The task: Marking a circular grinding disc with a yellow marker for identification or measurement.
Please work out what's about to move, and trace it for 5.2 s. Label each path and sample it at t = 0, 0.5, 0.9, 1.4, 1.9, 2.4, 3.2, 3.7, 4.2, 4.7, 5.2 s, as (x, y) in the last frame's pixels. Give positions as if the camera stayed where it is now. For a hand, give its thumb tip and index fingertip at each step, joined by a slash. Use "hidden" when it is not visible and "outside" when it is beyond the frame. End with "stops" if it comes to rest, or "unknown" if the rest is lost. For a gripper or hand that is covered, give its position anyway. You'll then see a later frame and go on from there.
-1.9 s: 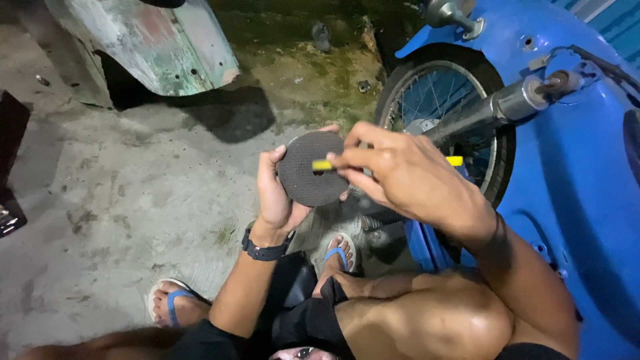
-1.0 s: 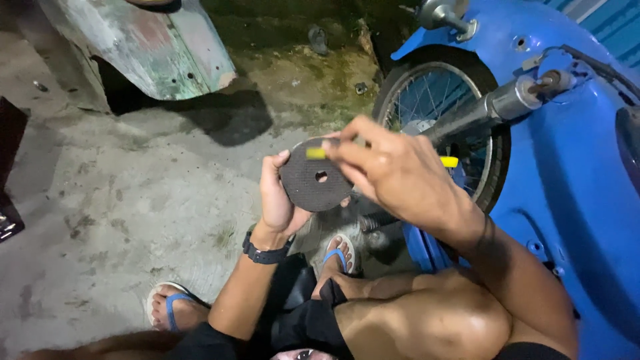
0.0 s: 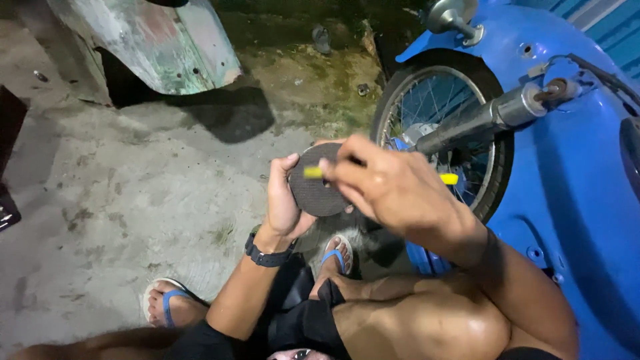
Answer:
dark gray grinding disc: (324, 179) (322, 178) (325, 182) (324, 181) (320, 177) (313, 176) (300, 171) (303, 171) (300, 174) (291, 169) (287, 165)
yellow toothbrush: (381, 176) (376, 167) (374, 181) (372, 176) (382, 165) (394, 158) (397, 162) (394, 179) (385, 187) (377, 192) (367, 199)
left hand: (292, 155)/(338, 146) (281, 151)/(335, 145) (268, 149)/(344, 145) (252, 157)/(339, 165) (271, 146)/(336, 138) (278, 150)/(333, 133) (262, 145)/(320, 126) (265, 145)/(320, 127) (263, 148)/(318, 130) (252, 147)/(305, 127) (244, 142)/(299, 116)
right hand: (342, 182)/(330, 170) (338, 174)/(328, 158) (335, 183)/(324, 175) (330, 176)/(325, 166) (342, 167)/(334, 148) (352, 159)/(348, 146) (355, 163)/(352, 154) (352, 189)/(343, 182) (345, 199)/(338, 192) (337, 204)/(332, 196) (332, 215)/(321, 203)

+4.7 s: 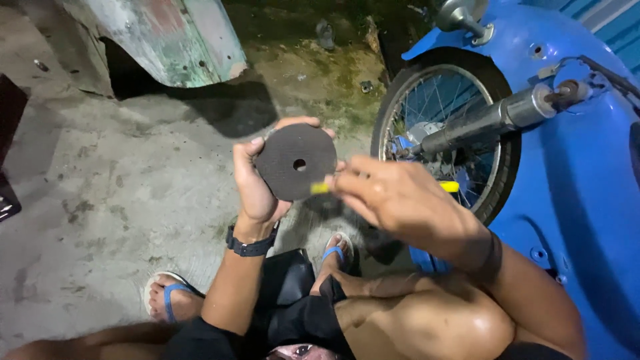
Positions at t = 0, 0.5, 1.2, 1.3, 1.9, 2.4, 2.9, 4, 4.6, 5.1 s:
dark gray grinding disc: (297, 162) (294, 158) (319, 169) (318, 166) (319, 157) (299, 150) (298, 154) (306, 163) (305, 165) (310, 170)
yellow toothbrush: (385, 187) (374, 193) (378, 175) (378, 174) (381, 169) (378, 179) (374, 189) (357, 206) (355, 205) (371, 175)
left hand: (258, 139)/(312, 119) (250, 133)/(307, 108) (278, 140)/(320, 131) (278, 141)/(319, 131) (284, 140)/(328, 106) (259, 134)/(301, 102) (256, 139)/(301, 106) (266, 146)/(313, 116) (267, 148)/(313, 116) (272, 148)/(323, 123)
right hand: (343, 198)/(339, 190) (338, 209)/(327, 197) (328, 214)/(321, 120) (332, 207)/(322, 119) (329, 202)/(332, 113) (330, 179)/(328, 162) (325, 188)/(328, 186) (315, 209)/(304, 201) (315, 217)/(298, 201) (327, 170)/(320, 160)

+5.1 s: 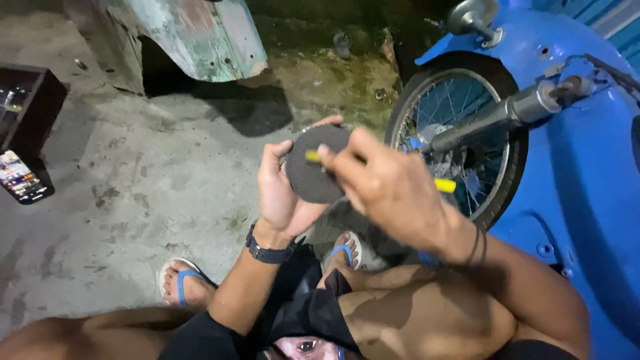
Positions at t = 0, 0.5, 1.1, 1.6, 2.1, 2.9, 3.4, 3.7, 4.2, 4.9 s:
dark gray grinding disc: (322, 164) (327, 167) (317, 157) (313, 145) (319, 140) (314, 129) (307, 131) (308, 132) (306, 135) (303, 138)
yellow toothbrush: (381, 171) (376, 181) (355, 179) (359, 143) (366, 125) (361, 125) (344, 142) (350, 138) (350, 147) (361, 144)
left hand: (287, 142)/(337, 120) (294, 142)/(346, 123) (284, 134)/(335, 112) (286, 123)/(328, 105) (292, 118)/(330, 101) (262, 98)/(328, 91) (255, 101)/(323, 97) (254, 102)/(322, 96) (253, 104)/(320, 98) (249, 107)/(315, 100)
right hand: (338, 165)/(333, 154) (341, 181)/(320, 166) (315, 182)/(302, 171) (316, 141)/(308, 133) (326, 123)/(318, 107) (327, 121)/(314, 108) (318, 133)/(303, 117) (325, 123)/(308, 110) (324, 135)/(307, 123) (334, 137)/(318, 121)

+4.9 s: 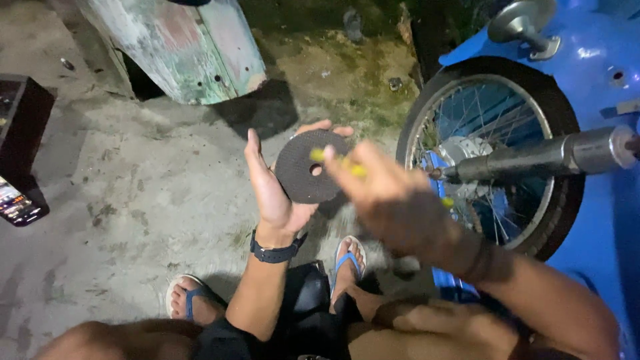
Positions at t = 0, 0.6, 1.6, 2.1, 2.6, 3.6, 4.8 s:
dark gray grinding disc: (314, 167) (311, 164) (316, 169) (318, 171) (321, 173) (304, 160) (285, 155)
yellow toothbrush: (381, 178) (379, 181) (385, 163) (383, 169) (372, 192) (385, 163) (352, 150)
left hand: (251, 135)/(326, 123) (249, 132)/(323, 120) (253, 136)/(328, 124) (256, 137)/(330, 126) (258, 138)/(334, 130) (263, 140)/(305, 117) (239, 139)/(284, 109)
right hand: (349, 169)/(330, 151) (346, 167)/(327, 151) (354, 164)/(337, 139) (355, 169)/(337, 149) (337, 182)/(319, 165) (366, 165)/(349, 137) (370, 165)/(352, 135)

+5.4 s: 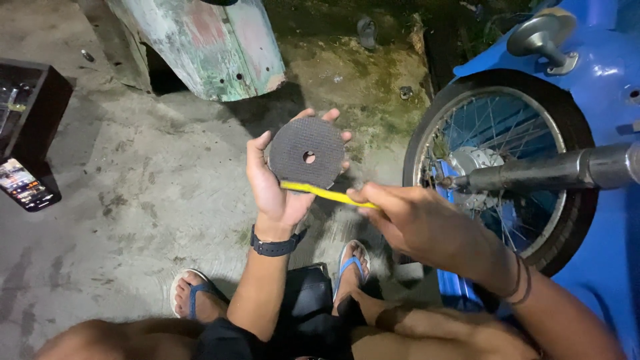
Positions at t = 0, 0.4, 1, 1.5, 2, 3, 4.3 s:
dark gray grinding disc: (307, 155) (309, 156) (308, 160) (308, 161) (306, 160) (305, 165) (294, 167)
yellow toothbrush: (349, 200) (356, 173) (345, 190) (369, 163) (351, 180) (360, 170) (354, 162)
left hand: (266, 135)/(311, 109) (262, 132)/(313, 111) (262, 135)/(314, 113) (262, 136)/(310, 116) (256, 138)/(309, 116) (254, 140)/(309, 118) (239, 141)/(298, 120)
right hand: (366, 205)/(370, 200) (371, 176)/(372, 162) (362, 208)/(361, 196) (385, 168)/(392, 174) (377, 203)/(362, 189) (382, 181)/(378, 167) (376, 174)/(372, 166)

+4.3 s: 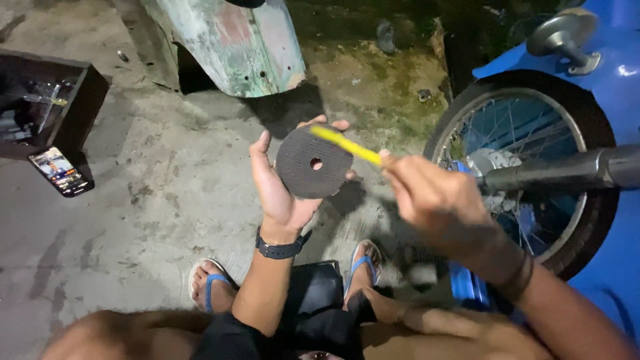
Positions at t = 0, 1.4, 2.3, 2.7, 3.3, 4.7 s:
dark gray grinding disc: (314, 161) (314, 164) (318, 163) (316, 166) (315, 164) (329, 172)
yellow toothbrush: (372, 157) (360, 181) (376, 156) (357, 185) (365, 175) (388, 128)
left hand: (264, 134)/(320, 116) (269, 139)/(320, 122) (279, 139)/(321, 121) (281, 143)/(325, 122) (279, 143)/(321, 121) (296, 147)/(343, 132)
right hand: (394, 170)/(390, 161) (380, 190)/(375, 167) (393, 171)/(387, 160) (370, 196)/(370, 189) (384, 189)/(380, 183) (392, 124)/(414, 111)

